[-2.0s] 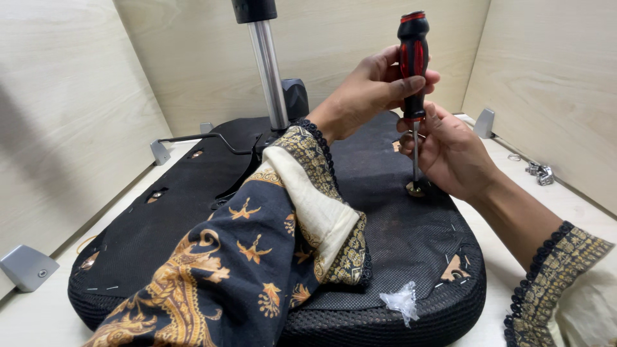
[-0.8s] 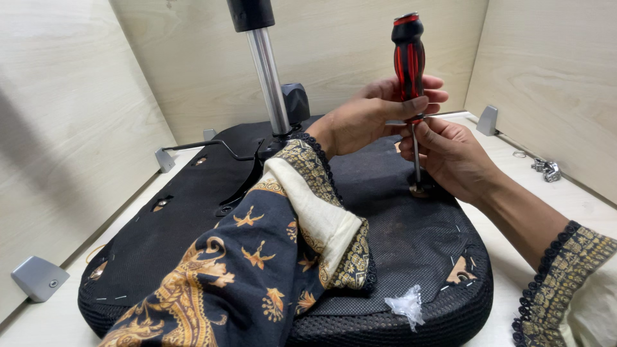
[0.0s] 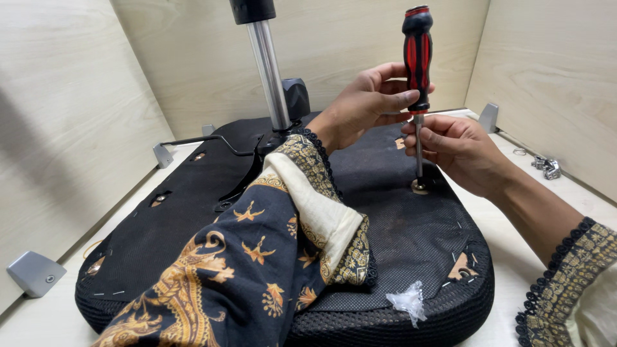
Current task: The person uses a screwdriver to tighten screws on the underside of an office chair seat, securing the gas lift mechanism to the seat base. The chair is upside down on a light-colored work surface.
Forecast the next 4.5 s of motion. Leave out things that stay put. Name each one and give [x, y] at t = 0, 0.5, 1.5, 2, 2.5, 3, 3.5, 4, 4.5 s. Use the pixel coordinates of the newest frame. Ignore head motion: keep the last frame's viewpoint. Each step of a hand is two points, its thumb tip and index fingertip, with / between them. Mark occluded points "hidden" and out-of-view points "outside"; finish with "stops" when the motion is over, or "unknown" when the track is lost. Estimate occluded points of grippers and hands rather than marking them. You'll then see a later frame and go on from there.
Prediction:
left hand: [417, 93]/[425, 71] [424, 97]/[424, 76] [428, 108]/[432, 79] [428, 110]/[433, 78] [428, 112]/[433, 81] [430, 111]/[435, 80] [430, 112]/[437, 80] [429, 118]/[437, 84] [429, 120]/[437, 86]
right hand: [425, 130]/[407, 130] [420, 137]/[403, 127] [422, 139]/[408, 141] [423, 144]/[408, 137] [421, 145]/[408, 140] [422, 146]/[412, 142] [425, 146]/[414, 135] [424, 148]/[411, 139] [421, 153]/[419, 143]

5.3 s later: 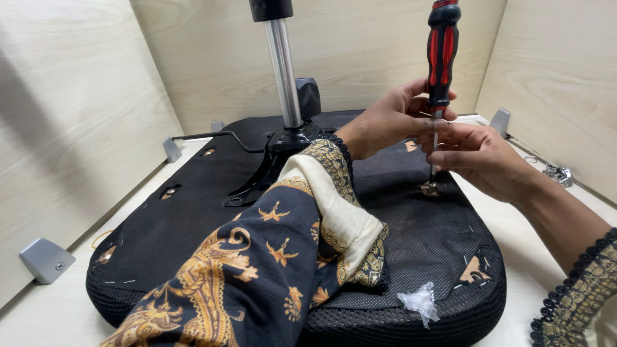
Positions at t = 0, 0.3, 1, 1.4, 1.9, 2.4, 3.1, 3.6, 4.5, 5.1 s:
red and black screwdriver: [440, 90] [438, 89] [443, 87] [432, 87] [446, 84] [426, 91] [430, 89] stops
right hand: [440, 158]/[423, 138] [440, 153]/[426, 143] [441, 154]/[426, 142] [441, 149]/[422, 146] [441, 151]/[424, 145] [437, 152]/[418, 142] [428, 156]/[420, 147] [427, 158]/[416, 149] [438, 153]/[419, 144] [422, 187]/[414, 171]

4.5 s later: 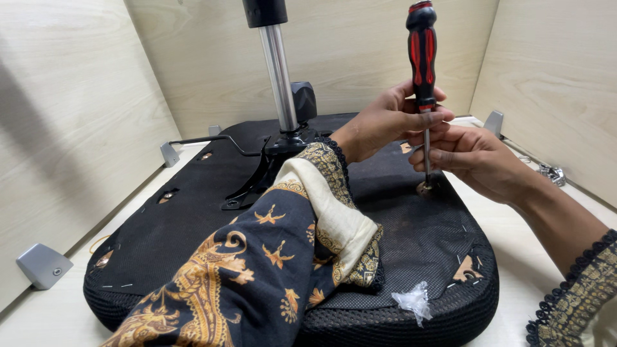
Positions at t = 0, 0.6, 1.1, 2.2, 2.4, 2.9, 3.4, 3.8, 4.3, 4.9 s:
red and black screwdriver: [424, 92] [428, 89] [408, 85] [391, 123] [393, 125] [410, 109] [376, 114] [350, 115] [337, 118] [335, 118]
metal screw: [427, 184] [416, 180] [417, 170] [473, 163] [470, 164] hidden hidden hidden hidden hidden
left hand: [438, 117]/[439, 96] [435, 119]/[438, 96] [423, 107]/[423, 87] [413, 125]/[401, 120] [416, 128]/[405, 123] [426, 124]/[416, 120] [349, 131]/[351, 115] [315, 188]/[323, 182] [317, 198]/[328, 186] [317, 201]/[328, 188]
right hand: [433, 154]/[414, 145] [418, 188]/[410, 171] [424, 171]/[415, 165] [476, 159]/[479, 157] [473, 162]/[477, 160] [428, 101]/[405, 118] [371, 111]/[374, 114] [348, 111]/[348, 112] [336, 120]/[332, 116] [336, 122]/[327, 114]

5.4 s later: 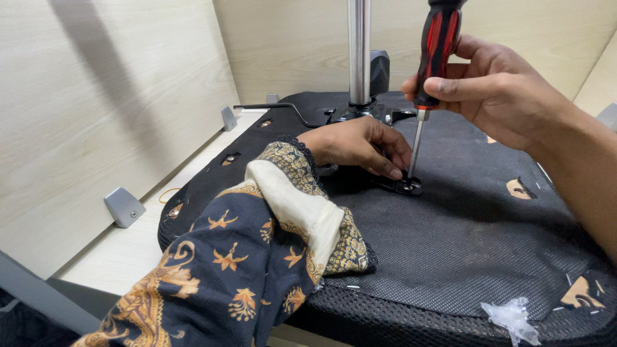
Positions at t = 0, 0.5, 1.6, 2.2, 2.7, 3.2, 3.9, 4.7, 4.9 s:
left hand: [399, 177]/[408, 169] [398, 177]/[407, 169] [401, 183]/[407, 180] [398, 184]/[405, 179] [403, 181]/[406, 177] [358, 119]/[326, 99] [353, 143]/[321, 127] [357, 144]/[325, 125] [346, 140]/[323, 124]
right hand: [434, 81]/[420, 55] [445, 62]/[424, 46] [448, 65]/[421, 56] [423, 91]/[410, 65] [414, 75]/[411, 75] [422, 77]/[420, 63] [428, 82]/[419, 59] [429, 85]/[419, 67] [428, 86]/[415, 66]

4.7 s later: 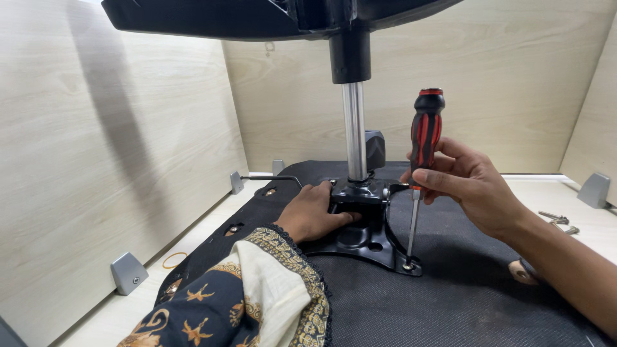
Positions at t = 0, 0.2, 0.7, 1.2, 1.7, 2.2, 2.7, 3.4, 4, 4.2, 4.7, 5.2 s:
red and black screwdriver: [420, 175] [419, 174] [416, 172] [423, 171] [434, 170] [459, 173] [435, 180] [443, 164] [437, 167] [433, 169] [436, 172] [424, 170]
metal screw: [409, 266] [408, 266] [407, 264] [413, 264] [416, 263] [423, 269] [411, 265] [409, 254] [408, 245] [408, 250] stops
left hand: [358, 218]/[327, 197] [348, 215]/[325, 196] [348, 217]/[327, 192] [349, 212]/[327, 175] [363, 212]/[338, 172] [363, 206]/[337, 165] [367, 213]/[334, 173] [408, 245]/[409, 231] [402, 246]/[406, 228] [399, 245]/[406, 227] [389, 239]/[399, 223] [391, 242]/[393, 231]
right hand: [421, 173]/[411, 156] [421, 175]/[408, 155] [420, 175]/[407, 158] [420, 176]/[413, 157] [427, 174]/[425, 162] [454, 173]/[443, 154] [429, 180]/[436, 154] [428, 162]/[432, 152] [430, 170]/[429, 160] [420, 178]/[425, 164] [424, 179]/[428, 164] [417, 180]/[414, 154]

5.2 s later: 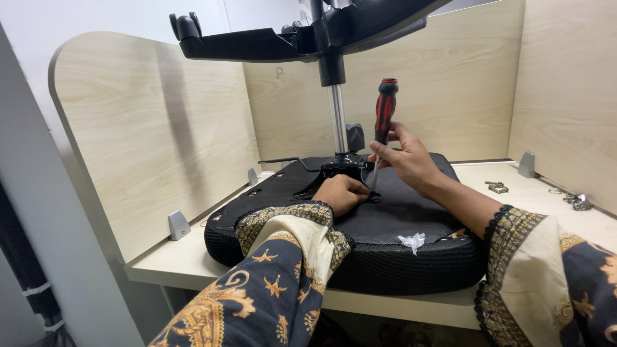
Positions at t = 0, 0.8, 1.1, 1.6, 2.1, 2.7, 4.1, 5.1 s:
right hand: [375, 142]/[375, 130] [384, 136]/[381, 121] [362, 131]/[380, 125] [372, 125]/[384, 117] [370, 128]/[381, 119] [379, 118]/[383, 109] [385, 117]/[383, 123] [369, 127]/[370, 120]

